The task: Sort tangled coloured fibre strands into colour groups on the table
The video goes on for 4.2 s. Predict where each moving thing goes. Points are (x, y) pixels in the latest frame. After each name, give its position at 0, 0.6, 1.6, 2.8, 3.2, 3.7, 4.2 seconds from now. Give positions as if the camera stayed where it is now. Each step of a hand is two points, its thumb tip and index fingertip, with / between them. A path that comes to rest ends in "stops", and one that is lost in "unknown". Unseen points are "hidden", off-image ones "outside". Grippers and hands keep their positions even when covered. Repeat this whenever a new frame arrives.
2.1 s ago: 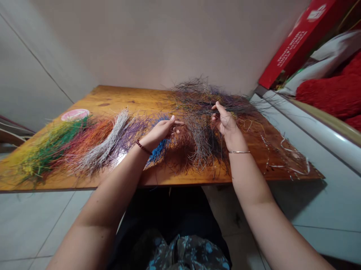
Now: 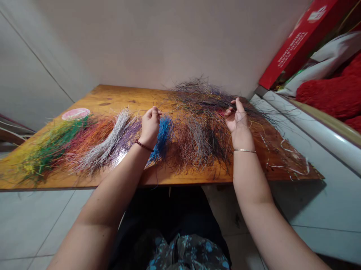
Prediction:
thin brown fibre strands: (157, 113) (149, 103) (137, 100) (185, 123) (186, 130) (188, 133) hidden
left hand: (156, 104)/(159, 116) (149, 103)/(154, 115) (136, 102)/(147, 110) (184, 127)/(185, 124) (187, 131)/(186, 130) (188, 131)/(187, 130) (196, 139)/(198, 135)

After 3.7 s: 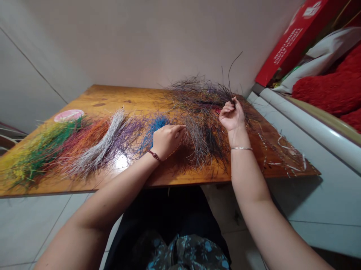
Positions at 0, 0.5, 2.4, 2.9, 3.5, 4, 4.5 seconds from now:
bunch of dark mixed fibre strands: (231, 100) (231, 101) (222, 106) (222, 106) (225, 104) (225, 104) (239, 102)
thin dark fibre strand: hidden hidden hidden hidden hidden (189, 95) (156, 88)
left hand: (185, 130)/(184, 129) (193, 139)/(195, 134) unknown
right hand: (232, 95)/(234, 102) (233, 95)/(235, 102) (223, 99)/(224, 103) (223, 97)/(223, 104) (227, 96)/(227, 102) (228, 95)/(227, 102) (243, 94)/(242, 100)

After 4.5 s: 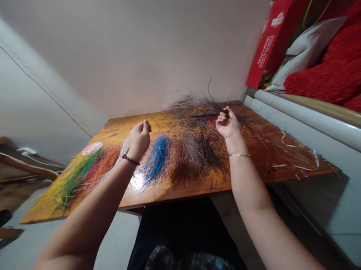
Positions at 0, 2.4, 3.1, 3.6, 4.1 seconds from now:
bunch of dark mixed fibre strands: (225, 113) (217, 115) (217, 115) (213, 115) (205, 119)
right hand: (226, 105)/(227, 111) (219, 106)/(219, 113) (218, 107)/(218, 113) (215, 107)/(213, 114) (205, 111)/(204, 119)

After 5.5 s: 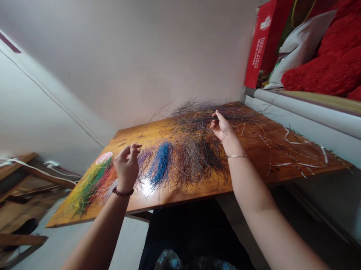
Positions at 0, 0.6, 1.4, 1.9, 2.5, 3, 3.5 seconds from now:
bunch of dark mixed fibre strands: (215, 117) (221, 115) (219, 115) (211, 118) (205, 121) (211, 118) (213, 118)
thin dark fibre strand: (148, 127) (165, 146) (215, 162) hidden hidden hidden hidden
left hand: (134, 146)/(140, 147) (166, 148)/(165, 153) (221, 167)/(207, 167) (196, 142)/(194, 143) (222, 162)/(224, 167) (188, 162)/(189, 168) (185, 156)/(185, 159)
right hand: (216, 110)/(215, 116) (222, 106)/(221, 114) (221, 105)/(219, 114) (212, 109)/(210, 117) (205, 111)/(204, 119) (212, 108)/(211, 117) (213, 109)/(212, 116)

